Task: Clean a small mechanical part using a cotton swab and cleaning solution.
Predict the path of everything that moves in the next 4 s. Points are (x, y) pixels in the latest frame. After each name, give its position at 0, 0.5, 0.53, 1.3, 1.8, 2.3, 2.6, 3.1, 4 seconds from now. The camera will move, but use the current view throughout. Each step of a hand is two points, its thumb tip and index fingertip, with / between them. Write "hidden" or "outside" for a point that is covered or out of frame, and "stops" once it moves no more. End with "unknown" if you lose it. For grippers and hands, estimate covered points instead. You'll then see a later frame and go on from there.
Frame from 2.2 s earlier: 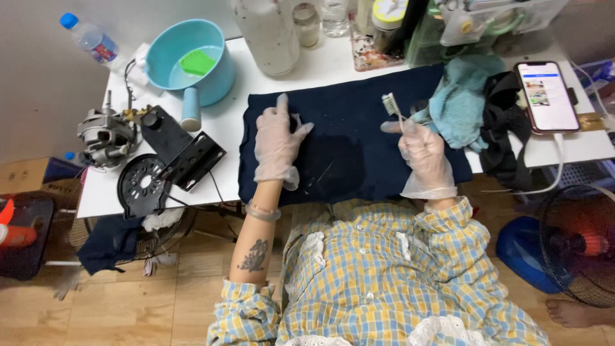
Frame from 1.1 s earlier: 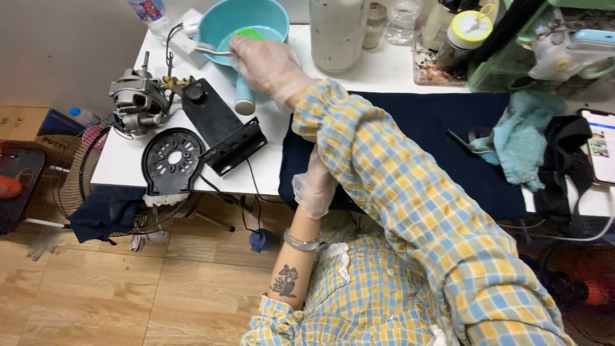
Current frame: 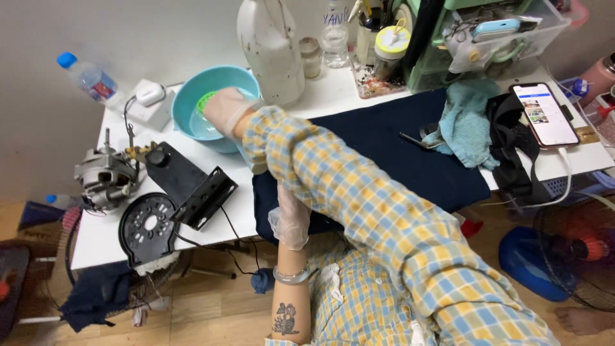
white toothbrush: hidden hidden hidden (364, 169) (366, 175) (366, 176) (362, 190) (367, 176) (362, 189)
black plastic ring nut: (294, 176) (294, 178) (294, 177) (337, 176) (345, 181) (347, 183) (347, 182) (347, 184) (337, 186)
left hand: (302, 169)/(305, 160) (277, 167)/(283, 153) (275, 166)/(283, 153) (316, 153)/(344, 159) (320, 153)/(346, 165) (318, 156)/(354, 166) (306, 159)/(359, 166) (311, 157)/(354, 166) (289, 167)/(338, 168)
right hand: (215, 111)/(218, 116) (227, 108)/(228, 108) (225, 107)/(228, 107) (363, 175)/(366, 167) (370, 183)/(372, 180) (371, 186)/(370, 181) (366, 196)/(367, 194) (376, 184)/(373, 179) (369, 195)/(367, 191)

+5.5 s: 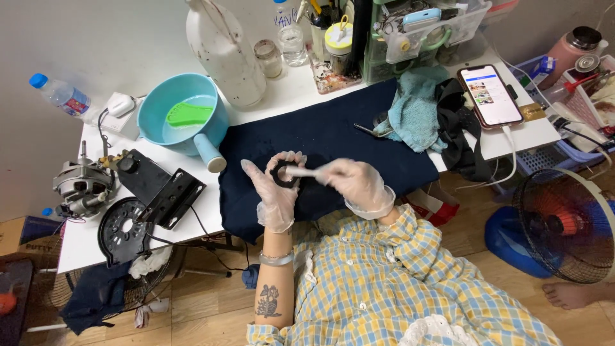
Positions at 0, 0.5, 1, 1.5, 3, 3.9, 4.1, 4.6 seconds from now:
black plastic ring nut: (284, 174) (285, 175) (290, 177) (293, 176) stops
left hand: (237, 166)/(282, 160) (238, 164)/(282, 161) (243, 161)/(290, 161) (247, 159)/(292, 160) (261, 169)/(305, 154) (259, 167)/(298, 151) (258, 167)/(299, 152) (262, 163)/(302, 152)

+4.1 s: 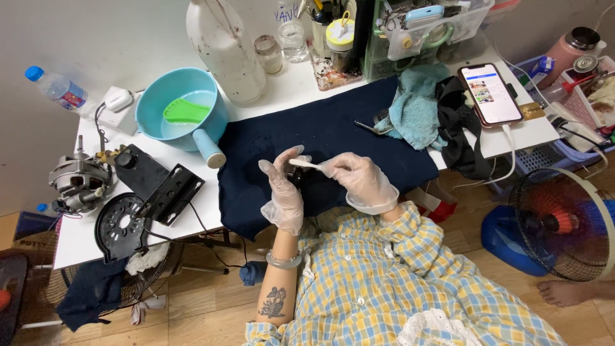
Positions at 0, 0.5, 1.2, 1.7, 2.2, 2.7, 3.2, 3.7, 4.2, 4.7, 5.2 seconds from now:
left hand: (258, 161)/(299, 147) (262, 158)/(302, 147) (261, 158)/(303, 149) (260, 162)/(302, 150) (262, 162)/(302, 150) (273, 160)/(303, 148) (310, 176)/(287, 147) (327, 176)/(314, 154) (330, 187)/(317, 156) (327, 182)/(315, 156) (322, 183)/(311, 152)
right hand: (328, 172)/(324, 169) (326, 174)/(324, 170) (327, 179)/(324, 174) (330, 177)/(326, 175) (331, 176)/(327, 172) (329, 181)/(326, 178) (329, 169)/(326, 165) (333, 171)/(333, 170) (337, 173)/(337, 171) stops

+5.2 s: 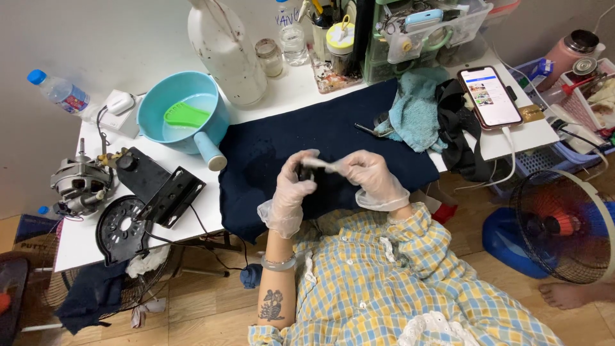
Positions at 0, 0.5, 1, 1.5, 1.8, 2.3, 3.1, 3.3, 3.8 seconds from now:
white toothbrush: (331, 166) (324, 177) (321, 179) (326, 168) (322, 177) (337, 165) (319, 187) (318, 178) (321, 177)
left hand: (322, 185)/(310, 154) (301, 160)/(301, 150) (296, 157)/(298, 150) (292, 157)/(295, 148) (292, 157)/(295, 152) (286, 161)/(291, 152) (292, 161)/(292, 146) (283, 153)/(305, 146) (273, 154)/(298, 153)
right hand: (338, 172)/(339, 168) (334, 178)/(333, 175) (331, 181)/(328, 177) (332, 174)/(332, 170) (329, 178)/(329, 174) (340, 175)/(342, 170) (328, 193)/(326, 186) (324, 184)/(324, 178) (330, 183)/(323, 175)

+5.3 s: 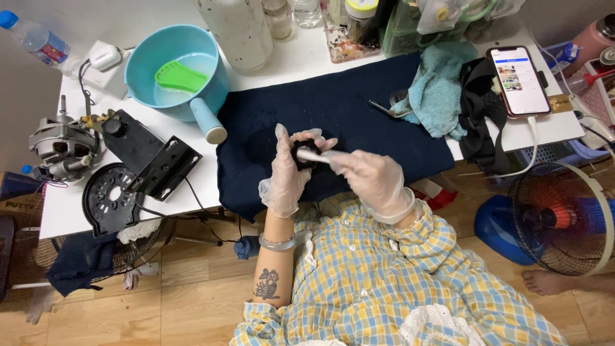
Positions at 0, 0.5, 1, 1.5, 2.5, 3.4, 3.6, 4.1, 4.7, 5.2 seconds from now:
white toothbrush: (328, 160) (342, 160) (344, 162) (335, 172) (413, 158) (338, 164) (337, 152) (333, 155) (329, 166) (325, 166)
black plastic ring nut: (306, 155) (317, 164) (315, 164) (313, 161) (256, 121) stops
short black metal rod: (381, 108) (381, 108) (381, 108) (381, 108) hidden (310, 152) (309, 161) (309, 161) (304, 156) (299, 154)
left hand: (272, 126)/(308, 138) (283, 132)/(329, 151) (279, 132)/(329, 152) (276, 135)/(324, 142) (368, 123)/(375, 90) (304, 139)/(315, 133) (306, 140)/(317, 137) (306, 139)/(316, 138) (301, 139)/(317, 133) (298, 139)/(311, 134)
right hand: (342, 162)/(335, 160) (359, 159)/(352, 159) (364, 164)/(352, 168) (353, 176)/(346, 168) (426, 166)/(422, 158) (347, 171)/(343, 160) (346, 162)/(342, 149) (348, 163)/(337, 153) (341, 169)/(332, 157) (335, 171)/(329, 158)

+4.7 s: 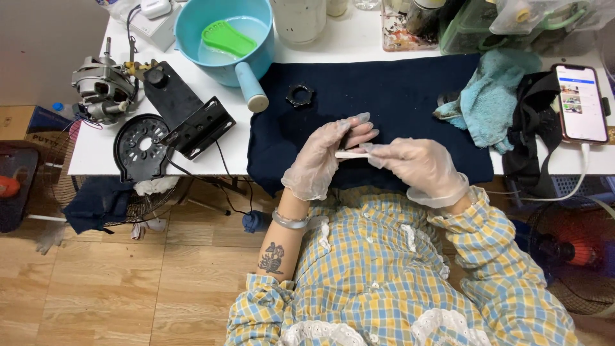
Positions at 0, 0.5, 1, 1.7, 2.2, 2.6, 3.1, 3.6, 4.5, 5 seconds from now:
white toothbrush: (367, 155) (362, 154) (363, 149) (357, 153) (355, 154) (361, 145) (358, 148) (389, 114) (373, 172) (379, 164)
short black metal rod: (344, 140) (340, 137) (338, 135) (333, 136) (332, 137) (331, 139) (329, 138) (334, 131) (347, 162) (350, 161)
left hand: (343, 121)/(360, 118) (342, 121)/(356, 118) (336, 118)/(349, 117) (334, 112)/(353, 119) (330, 113)/(345, 124) (327, 111)/(333, 126) (320, 106)/(332, 132) (343, 124)/(356, 138) (366, 154)/(352, 170) (366, 155)/(354, 169)
right hand: (379, 160)/(373, 146) (372, 162)/(368, 147) (375, 156)/(368, 140) (370, 157)/(362, 142) (362, 156)/(360, 145) (363, 153)/(362, 141) (362, 154)/(360, 142) (393, 130)/(396, 123) (383, 179)/(382, 165) (382, 175)/(382, 166)

